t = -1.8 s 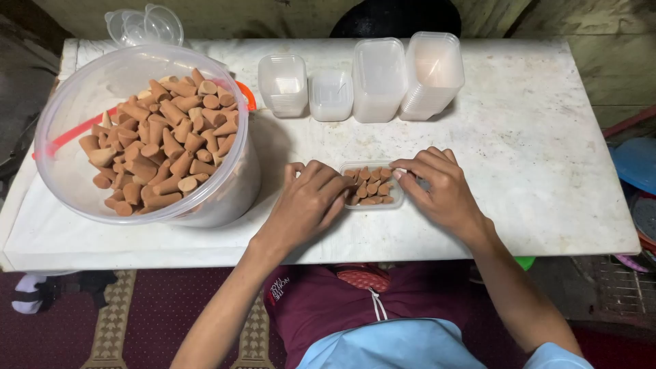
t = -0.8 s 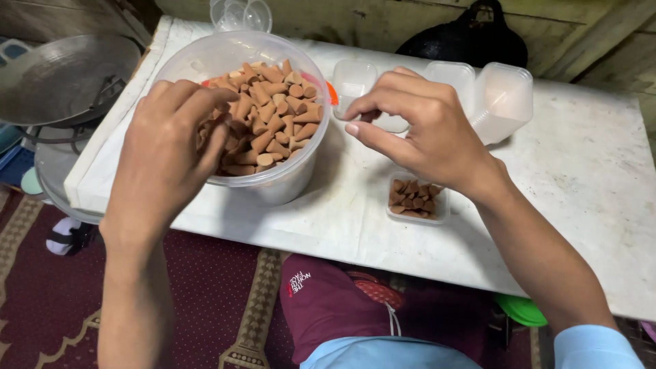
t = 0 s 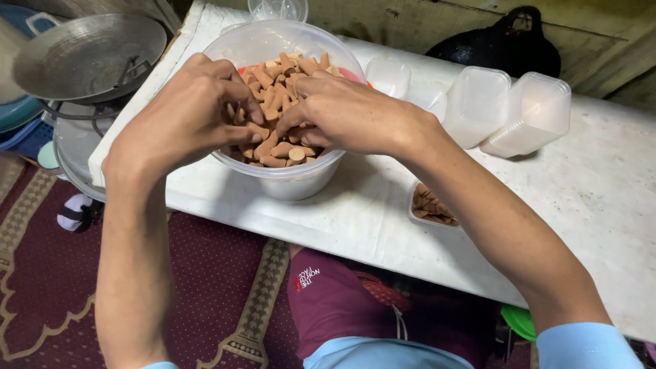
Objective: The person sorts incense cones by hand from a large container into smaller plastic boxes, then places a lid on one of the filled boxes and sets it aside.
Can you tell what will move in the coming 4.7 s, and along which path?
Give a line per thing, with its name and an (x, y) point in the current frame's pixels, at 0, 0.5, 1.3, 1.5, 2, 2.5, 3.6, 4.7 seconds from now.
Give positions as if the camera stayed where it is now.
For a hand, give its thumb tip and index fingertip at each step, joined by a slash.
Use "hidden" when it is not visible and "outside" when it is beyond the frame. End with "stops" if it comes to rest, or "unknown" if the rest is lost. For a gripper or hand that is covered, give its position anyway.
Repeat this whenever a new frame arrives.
brown incense cone: hidden (341, 73) (373, 100) (385, 105) (422, 126) (474, 188) hidden hidden
left hand: (259, 144)/(253, 120) (250, 124)/(237, 127) (286, 130)/(297, 99) (288, 128)/(289, 96) (326, 114)/(316, 100) (431, 212)/(438, 188) (423, 213)/(416, 213) (416, 204)/(417, 204)
right hand: (304, 136)/(277, 136) (344, 80)/(323, 66) (377, 111)/(369, 85) (389, 116)/(383, 90) (426, 135)/(420, 112) (477, 196)/(478, 175) (444, 219)/(442, 212) (439, 215)/(441, 209)

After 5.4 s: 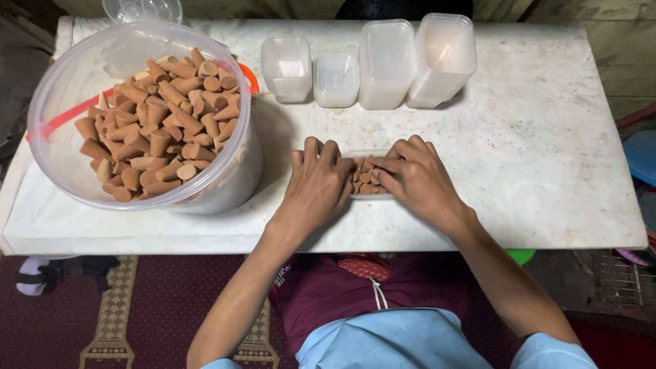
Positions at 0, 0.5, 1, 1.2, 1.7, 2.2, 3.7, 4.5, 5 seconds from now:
brown incense cone: hidden hidden hidden hidden hidden hidden (205, 101) (211, 83) (210, 84)
left hand: (346, 179)/(346, 173) (348, 175)/(354, 161) (349, 181)/(342, 177) (348, 179)/(345, 176) (345, 176)/(347, 169) (351, 181)/(356, 175) (198, 116)/(180, 99) (167, 83)/(179, 76) (195, 86)/(187, 86)
right hand: (377, 175)/(377, 168) (375, 177)/(372, 166) (376, 178)/(372, 168) (377, 177)/(372, 169) (384, 167)/(377, 161) (393, 167)/(392, 159) (216, 102)/(212, 95) (211, 94)/(205, 79) (210, 94)/(206, 77)

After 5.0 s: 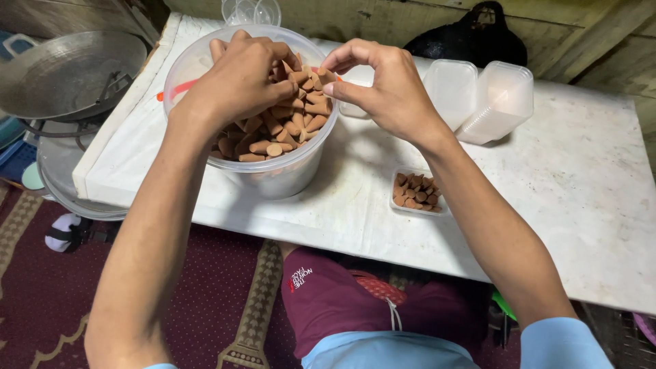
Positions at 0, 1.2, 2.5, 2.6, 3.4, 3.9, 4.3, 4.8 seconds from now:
brown incense cone: (325, 78) (451, 202) hidden hidden hidden hidden hidden hidden
left hand: (300, 81)/(291, 80) (433, 203)/(435, 197) (429, 207)/(428, 202) (427, 207)/(429, 201) (421, 201)/(414, 202) (420, 196)/(412, 195) (418, 198)/(411, 193) (424, 201)/(415, 197)
right hand: (323, 86)/(324, 72) (457, 206)/(453, 190) (443, 208)/(443, 203) (443, 208)/(443, 202) (435, 205)/(435, 201) (433, 204)/(434, 202) (436, 202)/(437, 196) (442, 209)/(441, 205)

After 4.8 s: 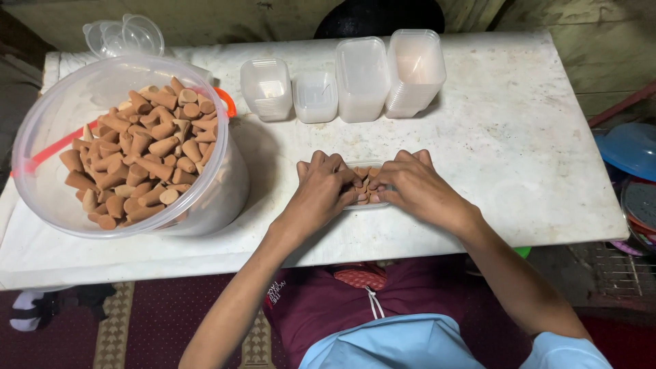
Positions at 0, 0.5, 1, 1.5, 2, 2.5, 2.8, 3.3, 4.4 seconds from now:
left hand: (359, 197)/(349, 195) (357, 199)/(354, 193) (348, 194)/(352, 187) (337, 200)/(340, 192) (354, 202)/(353, 187) (369, 200)/(366, 180) (366, 198)/(367, 180) (343, 186)/(348, 174) (345, 186)/(345, 175)
right hand: (379, 200)/(378, 195) (377, 196)/(380, 192) (382, 189)/(380, 182) (384, 189)/(382, 186) (386, 194)/(383, 185) (389, 185)/(392, 178) (385, 187)/(391, 184) (383, 186)/(385, 180) (368, 188)/(367, 183)

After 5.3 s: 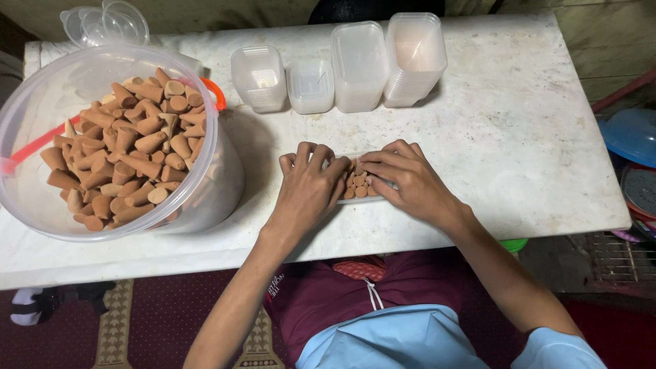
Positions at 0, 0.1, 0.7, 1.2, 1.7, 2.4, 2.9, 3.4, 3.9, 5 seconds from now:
left hand: (339, 177)/(343, 169) (339, 177)/(347, 165) (344, 181)/(354, 167) (357, 182)/(358, 169) (332, 193)/(333, 184) (337, 192)/(337, 179) (333, 190)/(343, 167) (330, 189)/(330, 181) (342, 190)/(345, 171) (347, 181)/(352, 169)
right hand: (366, 177)/(362, 170) (370, 173)/(365, 165) (377, 171)/(365, 166) (380, 172)/(376, 167) (373, 184)/(375, 181) (366, 185)/(366, 180) (357, 186)/(353, 170) (354, 187)/(349, 172) (370, 181)/(369, 170) (367, 182)/(367, 162)

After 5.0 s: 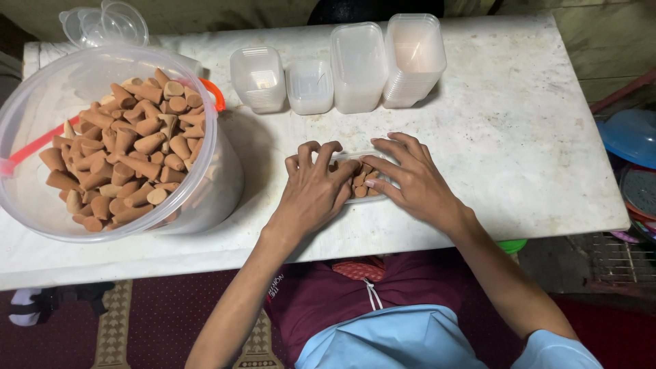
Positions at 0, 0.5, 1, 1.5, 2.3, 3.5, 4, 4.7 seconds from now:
left hand: (346, 181)/(352, 169) (329, 188)/(336, 172) (337, 195)/(338, 184) (339, 182)/(339, 187) (349, 193)/(347, 182) (341, 182)/(338, 181) (346, 180)/(345, 151) (345, 118)/(341, 89)
right hand: (366, 182)/(366, 162) (378, 183)/(378, 170) (368, 188)/(366, 181) (382, 166)/(391, 181) (367, 185)/(364, 181) (375, 179)/(383, 177) (375, 170)/(375, 164) (355, 89)/(357, 82)

